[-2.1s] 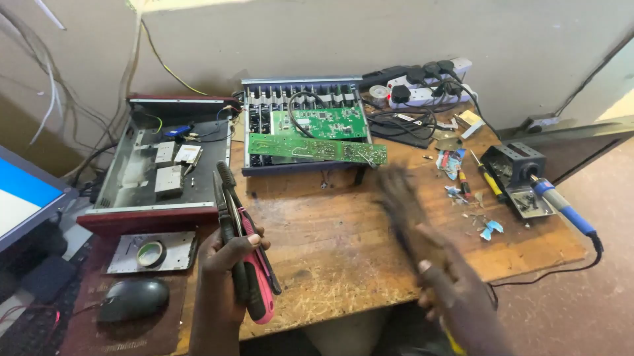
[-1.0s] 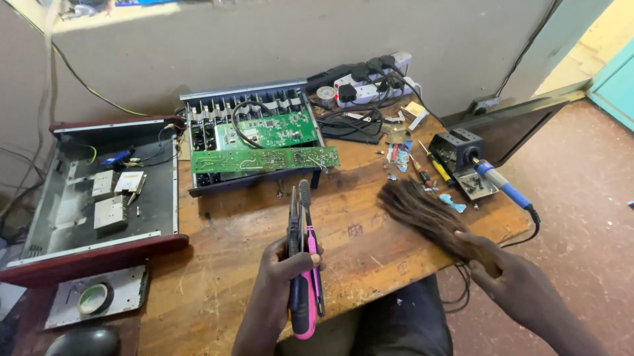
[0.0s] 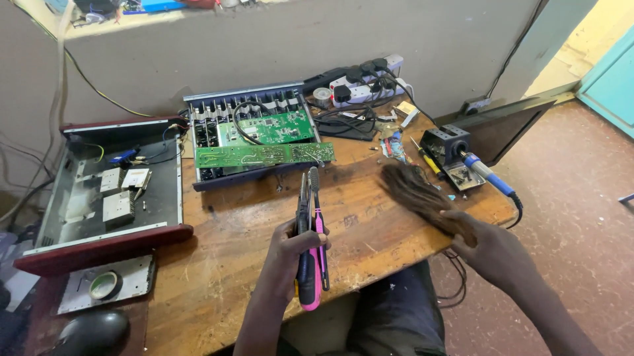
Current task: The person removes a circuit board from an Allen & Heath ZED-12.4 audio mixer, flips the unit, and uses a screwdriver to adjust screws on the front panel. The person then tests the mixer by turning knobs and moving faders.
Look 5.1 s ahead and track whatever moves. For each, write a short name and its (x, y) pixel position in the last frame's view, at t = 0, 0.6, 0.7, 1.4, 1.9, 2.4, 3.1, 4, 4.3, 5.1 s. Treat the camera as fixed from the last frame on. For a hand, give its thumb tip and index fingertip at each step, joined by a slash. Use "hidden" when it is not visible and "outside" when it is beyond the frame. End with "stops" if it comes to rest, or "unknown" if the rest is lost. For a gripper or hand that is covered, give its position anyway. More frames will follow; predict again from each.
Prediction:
hair brush with yellow handle: (441, 213) (401, 179) (422, 172) (423, 162) (419, 159) (427, 179) stops
bunch of pliers and screwdrivers: (309, 240) (307, 229) (310, 232) (397, 175) (390, 156) (377, 171) stops
Allen & Heath audio mixer: (254, 133) (254, 133) (254, 133) (254, 133) (254, 133) (254, 133) (250, 130) (251, 131) (253, 133) (265, 165)
left hand: (325, 239)/(324, 236) (321, 232)/(321, 226) (325, 233)/(326, 229) (410, 169)/(387, 167) (407, 164)/(382, 163) (311, 191)/(305, 173) (225, 186)/(192, 161) (200, 172)/(189, 166) (198, 174)/(191, 162) (181, 226)/(185, 208)
right hand: (455, 241)/(442, 214) (411, 200)/(403, 177) (432, 194)/(426, 168) (427, 188)/(420, 166) (425, 195)/(424, 168) (336, 138)/(339, 122) (347, 150)/(348, 140) (312, 132)/(313, 136) (321, 134)/(333, 126) (344, 169)/(341, 155)

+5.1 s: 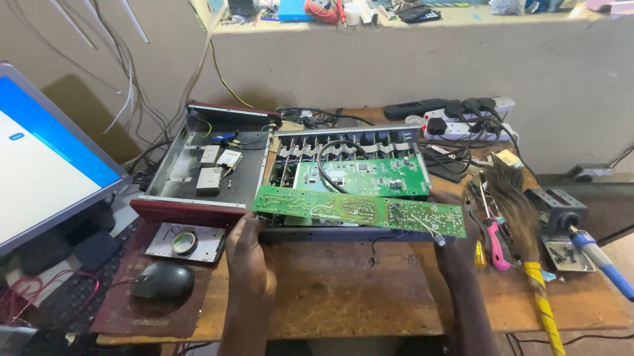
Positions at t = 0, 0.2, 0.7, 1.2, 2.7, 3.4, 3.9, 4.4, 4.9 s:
Allen & Heath audio mixer: (349, 183) (350, 199) (347, 214) (345, 214) (341, 212) (366, 195) (367, 177) (372, 204) (372, 203)
long green circuit board: (359, 211) (359, 211) (359, 211) (342, 251) (512, 158) (541, 58) (474, 36) (501, 72) (477, 70)
left hand: (262, 219)/(268, 204) (262, 236)/(268, 221) (276, 252)/(273, 232) (279, 261)/(272, 235) (282, 268)/(272, 243) (278, 221)/(272, 220) (265, 190)/(259, 185) (277, 220)/(263, 223) (274, 175)/(260, 175)
right hand: (431, 211)/(430, 195) (434, 224)/(435, 211) (405, 270)/(418, 233) (394, 276)/(383, 243) (439, 220)/(454, 217) (493, 110)/(504, 109) (464, 108)/(464, 106) (473, 159)/(473, 162) (457, 180)/(473, 143)

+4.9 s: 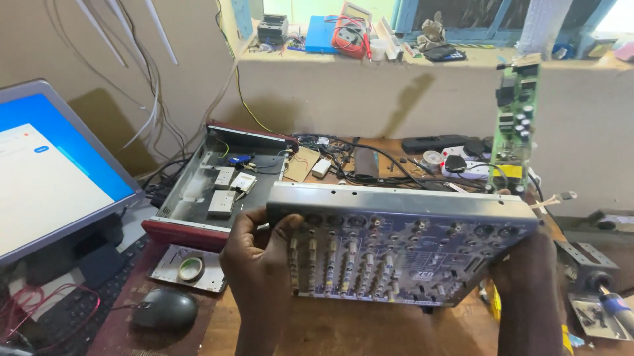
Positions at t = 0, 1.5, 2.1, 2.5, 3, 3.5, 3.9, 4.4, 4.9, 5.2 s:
Allen & Heath audio mixer: (391, 247) (385, 242) (409, 315) (387, 326) (396, 256) (378, 227) (378, 235) (379, 264) (370, 275) (368, 278)
long green circuit board: (515, 127) (430, 93) (421, 102) (408, 104) (363, 173) (359, 175) (355, 176) stops
left hand: (294, 216)/(279, 214) (292, 186)/(302, 189) (265, 326)/(287, 280) outside/(279, 335) (282, 230)/(277, 196) (300, 150)/(315, 168) (303, 157)/(318, 164) (311, 178)/(320, 191) (307, 199)/(313, 212) (311, 206)/(312, 221)
right hand: (482, 230)/(500, 192) (478, 142)/(471, 121) (467, 150)/(447, 138) (446, 156)/(438, 136) (392, 188)/(388, 177) (451, 179)/(429, 191) (458, 210)/(443, 220) (448, 232)/(440, 260) (435, 270)/(423, 274) (431, 259)/(436, 263)

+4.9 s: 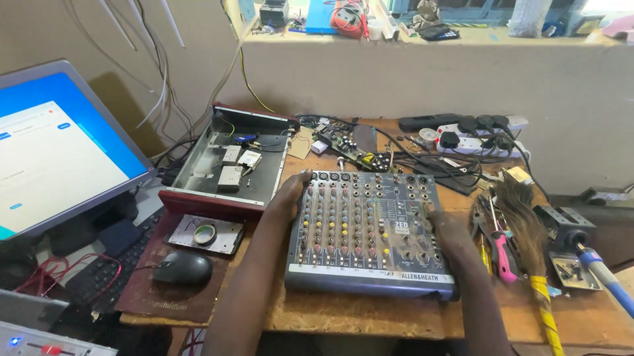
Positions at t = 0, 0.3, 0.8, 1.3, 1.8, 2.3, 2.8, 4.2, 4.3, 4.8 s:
left hand: (312, 169)/(317, 183) (315, 175)/(316, 189) (309, 175)/(309, 182) (310, 177)/(310, 184) (310, 177)/(310, 183) (309, 176)/(310, 183) (313, 178)/(312, 185) (388, 293)/(389, 274) (390, 300)/(391, 286) (389, 306)/(392, 300)
right hand: (426, 224)/(416, 231) (423, 217)/(428, 224) (420, 214)/(429, 225) (418, 215)/(428, 225) (419, 213)/(428, 222) (419, 213)/(427, 221) (418, 213)/(430, 219) (510, 226)/(508, 216) (517, 231)/(514, 223) (507, 239)/(498, 234)

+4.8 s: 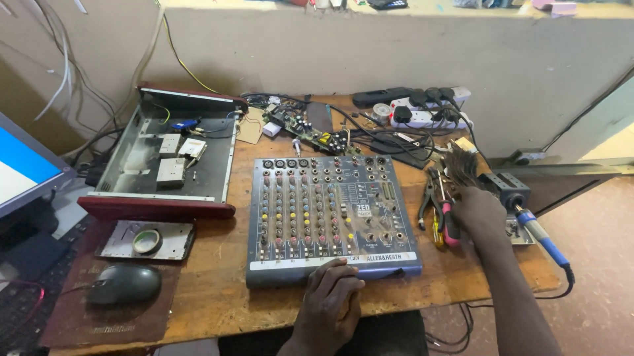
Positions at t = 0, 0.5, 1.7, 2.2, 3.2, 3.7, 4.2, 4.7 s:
pink and black toothbrush: hidden (436, 197) (428, 218) stops
left hand: (359, 292)/(361, 285) (346, 283)/(350, 276) (267, 248)/(261, 246) (276, 267)/(255, 235) (279, 266)/(267, 241) (277, 259)/(273, 247) (277, 252)/(273, 250) (278, 258)/(270, 248)
right hand: (461, 208)/(452, 203) (445, 211)/(437, 198) (428, 229)/(425, 229) (427, 225)/(426, 222) stops

